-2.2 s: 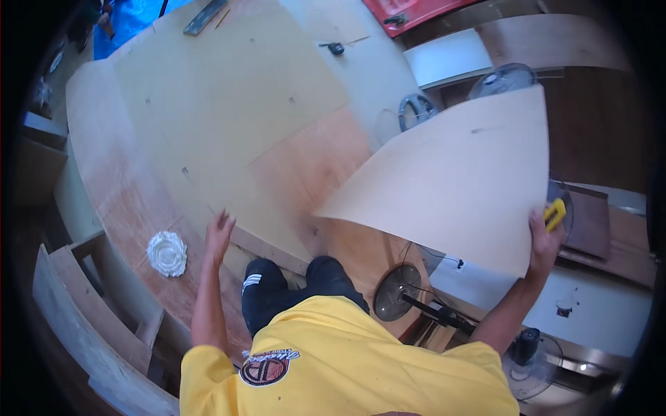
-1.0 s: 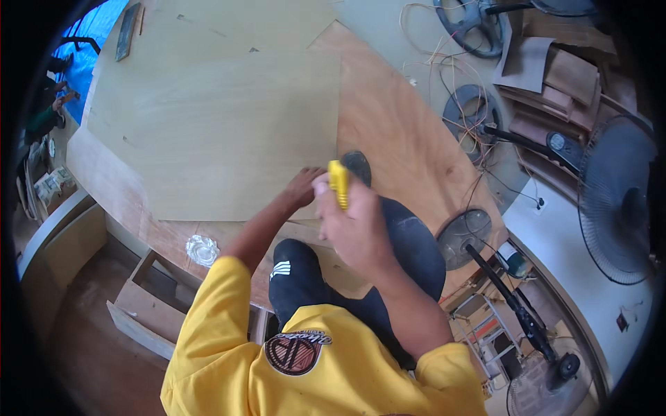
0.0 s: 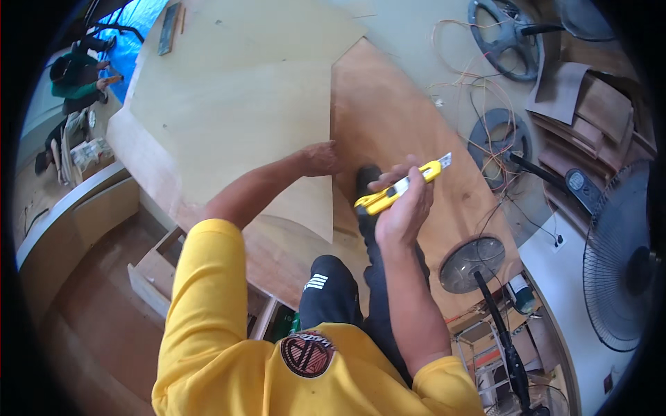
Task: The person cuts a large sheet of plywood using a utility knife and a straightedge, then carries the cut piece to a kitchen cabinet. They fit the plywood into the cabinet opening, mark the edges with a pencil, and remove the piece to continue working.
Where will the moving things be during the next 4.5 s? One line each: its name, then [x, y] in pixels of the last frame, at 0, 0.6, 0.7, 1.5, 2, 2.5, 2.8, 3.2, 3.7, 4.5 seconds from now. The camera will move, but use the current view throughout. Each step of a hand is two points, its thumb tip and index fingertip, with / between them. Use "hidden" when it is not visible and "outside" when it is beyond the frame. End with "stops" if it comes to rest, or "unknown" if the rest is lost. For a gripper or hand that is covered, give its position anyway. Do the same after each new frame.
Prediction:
thin cut plywood panel: [239, 140] [99, 349] [124, 377] outside outside outside outside outside outside outside
yellow utility knife: [402, 186] [326, 180] [326, 180] [326, 180] hidden hidden hidden hidden hidden hidden
left hand: [331, 170]/[331, 168] [111, 391]/[106, 385] [133, 415]/[129, 412] outside outside outside outside outside outside outside
right hand: [416, 167]/[407, 158] [336, 273]/[350, 236] [302, 344]/[287, 312] outside outside outside outside outside outside outside

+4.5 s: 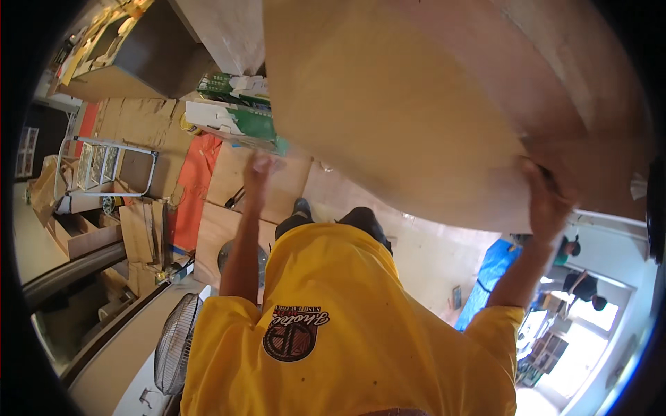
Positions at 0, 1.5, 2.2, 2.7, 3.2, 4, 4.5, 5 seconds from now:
thin cut plywood panel: [390, 114] [494, 53] [368, 62] [180, 96] [66, 145] [105, 82] [126, 62] [145, 39]
left hand: [271, 156]/[263, 147] [349, 117]/[360, 104] [243, 156]/[246, 148] [131, 194]/[134, 196] unknown

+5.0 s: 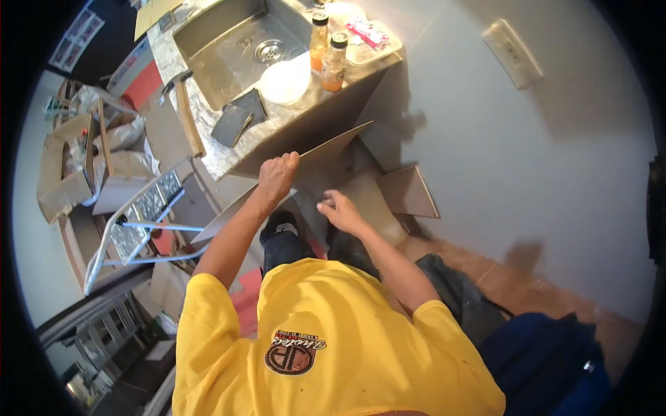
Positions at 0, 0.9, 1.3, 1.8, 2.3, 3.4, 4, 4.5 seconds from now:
thin cut plywood panel: [307, 166] [288, 145] [291, 137] [295, 118] [304, 117] [296, 128] [294, 139] [301, 143]
left hand: [290, 164]/[290, 163] [323, 124]/[324, 119] [296, 157]/[287, 155] [237, 175]/[231, 179] [239, 166]/[231, 171] [241, 163]/[226, 177] [253, 154]/[234, 171] [268, 164]/[255, 165]
right hand: [320, 206]/[326, 193] [329, 131]/[341, 101] [319, 124]/[344, 94] [308, 119]/[325, 93] [320, 99]/[343, 76] [337, 87]/[356, 69] [332, 91]/[349, 74] [332, 95]/[347, 74]

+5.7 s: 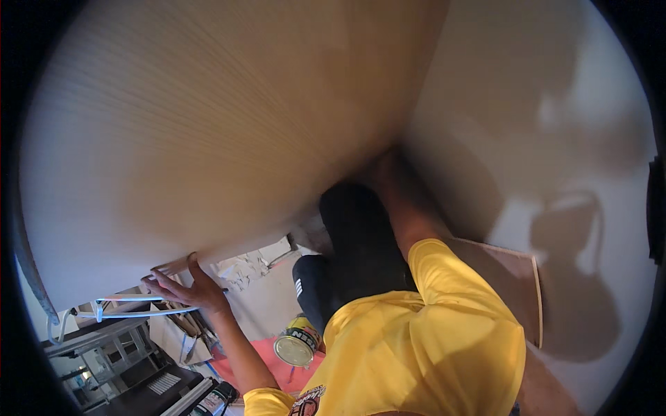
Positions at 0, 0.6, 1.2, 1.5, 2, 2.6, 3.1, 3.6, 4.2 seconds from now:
thin cut plywood panel: [229, 120] [211, 134] [185, 213] [163, 220] [175, 228] [183, 173] [188, 187] [216, 150] [174, 196]
left hand: [190, 254]/[151, 267] [197, 250]/[157, 259] [199, 248]/[154, 256] [185, 249]/[127, 252] [125, 228]/[73, 249] [197, 239]/[153, 255] [196, 242]/[152, 265] [257, 251]/[230, 249] [292, 272]/[285, 267]
right hand: [393, 135]/[387, 130] [370, 101]/[406, 79] unknown

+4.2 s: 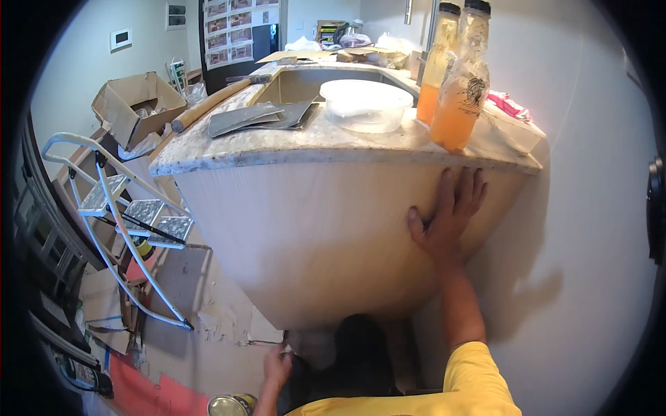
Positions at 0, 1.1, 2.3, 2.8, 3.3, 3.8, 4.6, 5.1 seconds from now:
thin cut plywood panel: [343, 239] [324, 232] [319, 281] [324, 273] [328, 266] [318, 247] [320, 255] [302, 237]
left hand: [292, 353]/[287, 346] [281, 211]/[270, 179] [293, 235]/[279, 193] [242, 395]/[224, 389] outside/[230, 413] [241, 399]/[225, 392] [257, 396]/[245, 390] [246, 400]/[227, 399]
right hand: [410, 207]/[445, 171] [415, 195]/[450, 159] [353, 211]/[354, 186] unknown

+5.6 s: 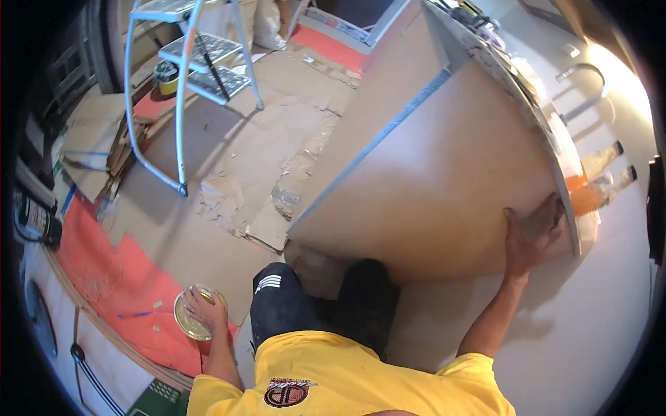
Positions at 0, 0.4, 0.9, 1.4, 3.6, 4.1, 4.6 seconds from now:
thin cut plywood panel: [437, 192] [450, 185] [481, 211] [495, 244] hidden hidden hidden
left hand: [212, 294]/[192, 286] [210, 293]/[193, 284] [424, 86]/[403, 40] [425, 120]/[409, 111] [307, 278]/[298, 266] [207, 303]/[198, 299] unknown
right hand: [511, 210]/[555, 195] [517, 214]/[561, 205] [522, 227]/[556, 219] [524, 229]/[561, 225] unknown

